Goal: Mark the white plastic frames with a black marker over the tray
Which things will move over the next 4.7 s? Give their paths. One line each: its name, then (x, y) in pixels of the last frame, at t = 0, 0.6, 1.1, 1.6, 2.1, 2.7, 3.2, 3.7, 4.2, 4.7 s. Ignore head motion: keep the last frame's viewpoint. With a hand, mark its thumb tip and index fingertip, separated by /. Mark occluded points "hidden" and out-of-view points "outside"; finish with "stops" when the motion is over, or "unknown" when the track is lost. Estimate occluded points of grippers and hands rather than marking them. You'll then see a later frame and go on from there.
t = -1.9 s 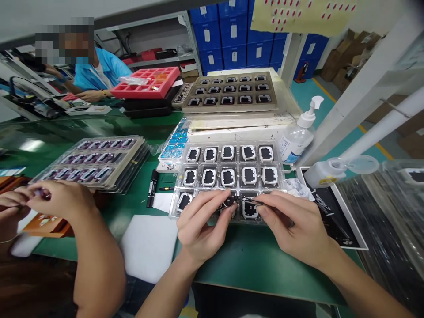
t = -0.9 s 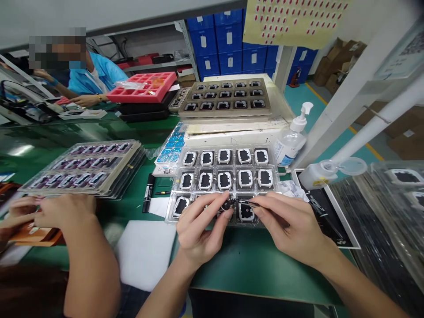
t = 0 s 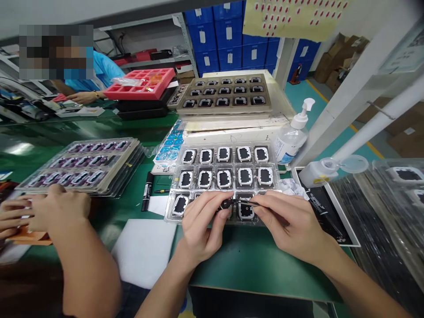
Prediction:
black marker: (225, 204) (225, 205) (226, 206) (226, 206) (224, 203) (220, 205) (264, 298) outside (335, 288) (330, 283)
metal tweezers: (255, 205) (255, 204) (255, 206) (255, 206) (270, 203) (299, 199) (306, 213) stops
left hand: (225, 209)/(234, 195) (228, 210)/(233, 189) (226, 211)/(230, 190) (226, 210)/(232, 191) (225, 206)/(230, 190) (224, 207)/(227, 193) (268, 259)/(245, 246) (275, 226)/(271, 227) (249, 181)/(241, 171) (249, 180)/(243, 165)
right hand: (257, 208)/(251, 207) (256, 207)/(250, 206) (257, 209)/(249, 207) (256, 209)/(249, 208) (265, 204)/(258, 197) (301, 203)/(301, 202) (275, 295)/(262, 289) (313, 273)/(337, 283) (305, 261)/(330, 265) (306, 259)/(327, 263)

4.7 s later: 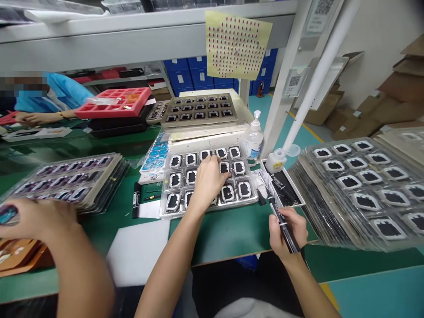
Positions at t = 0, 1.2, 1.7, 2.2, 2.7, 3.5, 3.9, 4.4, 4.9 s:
black marker: (283, 224) (280, 168) (265, 172) (267, 176) (265, 178) (259, 181) stops
white plastic frame: (224, 167) (218, 161) (232, 171) stops
left hand: (227, 173)/(221, 162) (230, 165)/(219, 157) (239, 179)/(234, 166) (239, 178)/(234, 165) (238, 178)/(235, 166) (233, 174)/(233, 169) stops
right hand: (270, 216)/(279, 212) (256, 166)/(262, 158) (248, 170)/(253, 168) (245, 172)/(248, 166) (245, 172)/(247, 171) (239, 174)/(240, 172) stops

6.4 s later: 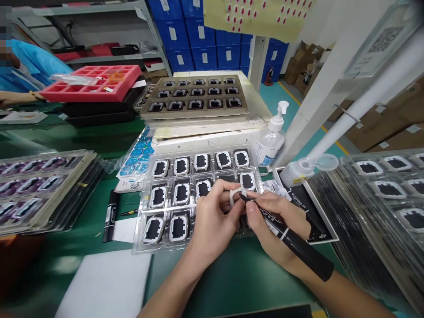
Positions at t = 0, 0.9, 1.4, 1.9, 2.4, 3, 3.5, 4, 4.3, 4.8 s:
black marker: (286, 234) (292, 242) (296, 244) (293, 241) (297, 244) (311, 269) (312, 229) (314, 212) (322, 210) (330, 218)
white plastic frame: (238, 196) (237, 196) (237, 199) (239, 197) (238, 200) (241, 201) (228, 187) (230, 183) hidden hidden
left hand: (242, 200)/(240, 192) (251, 202)/(239, 189) (255, 208)/(239, 190) (244, 201)/(242, 194) (256, 207)/(239, 191) (253, 207)/(238, 198) (236, 190)/(231, 182) (229, 184)/(226, 179) (248, 183)/(241, 178) (254, 184)/(240, 184)
right hand: (250, 206)/(250, 207) (252, 207)/(255, 212) (254, 210)/(258, 212) (252, 208)/(254, 212) (255, 210)/(259, 214) (261, 226)/(270, 236) (269, 200)/(278, 204) (276, 187)/(286, 188) (286, 183)/(294, 185) (284, 190)/(296, 190)

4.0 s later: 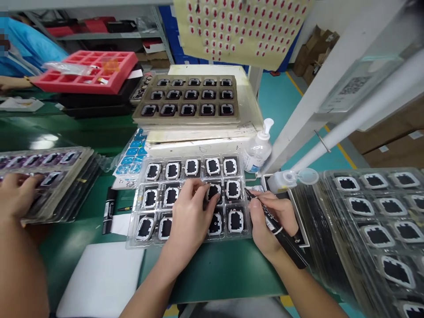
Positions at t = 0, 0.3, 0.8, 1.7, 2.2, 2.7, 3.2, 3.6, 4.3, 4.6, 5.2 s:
black marker: (278, 230) (286, 228) (289, 237) (266, 231) (266, 231) (264, 233) (262, 234) (261, 236) (268, 241) (273, 249) (266, 253)
white plastic frame: (233, 188) (235, 189) (225, 193) (228, 199) (228, 200) (229, 201) (229, 201) (228, 201) (228, 201) (229, 203) (231, 204)
left hand: (213, 192)/(211, 187) (232, 190)/(226, 186) (234, 196)/(221, 195) (232, 205)/(230, 195) (231, 205)/(230, 195) (230, 205)/(231, 195) (230, 205)/(231, 195) (230, 205)/(231, 195) (237, 207)/(232, 195) (239, 208)/(233, 195) (236, 207)/(235, 197)
right hand: (252, 202)/(259, 205) (260, 199)/(267, 202) (257, 206)/(265, 209) (238, 206)/(237, 205) (238, 205)/(236, 203) (237, 208)/(237, 207) (236, 207)/(236, 204) (236, 208)/(235, 207) (238, 209)/(237, 212) (241, 213)/(240, 217) (238, 215)/(238, 216)

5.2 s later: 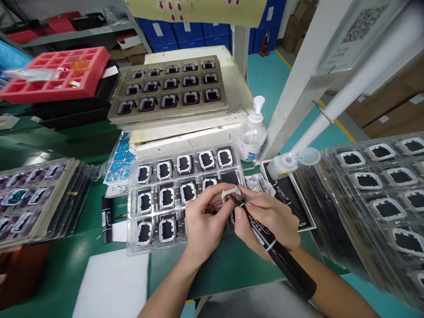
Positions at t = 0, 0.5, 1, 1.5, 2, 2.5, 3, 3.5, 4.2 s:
black marker: (272, 246) (275, 240) (271, 238) (277, 244) (317, 218) (287, 216) (315, 221) (274, 204) (264, 202)
white plastic frame: (231, 196) (231, 198) (230, 198) (229, 198) (211, 191) (192, 232) (200, 248) (188, 189) (205, 200)
crumpled white cloth: (256, 183) (256, 183) (256, 183) (256, 183) (256, 183) (259, 194) (269, 207) (234, 193) (233, 208)
left hand: (236, 200)/(234, 189) (239, 202)/(233, 190) (234, 202)/(234, 191) (237, 199)/(232, 190) (222, 190)/(211, 182) (203, 226)/(190, 215) (208, 248)/(200, 230) (200, 190)/(195, 177) (216, 200)/(212, 187)
right hand: (238, 207)/(238, 210) (240, 205)/(237, 209) (238, 205)/(234, 208) (241, 208)/(238, 213) (286, 192)/(299, 181) (272, 211)/(254, 203) (276, 204)/(292, 198) (236, 188)/(254, 180) (229, 201)/(250, 191)

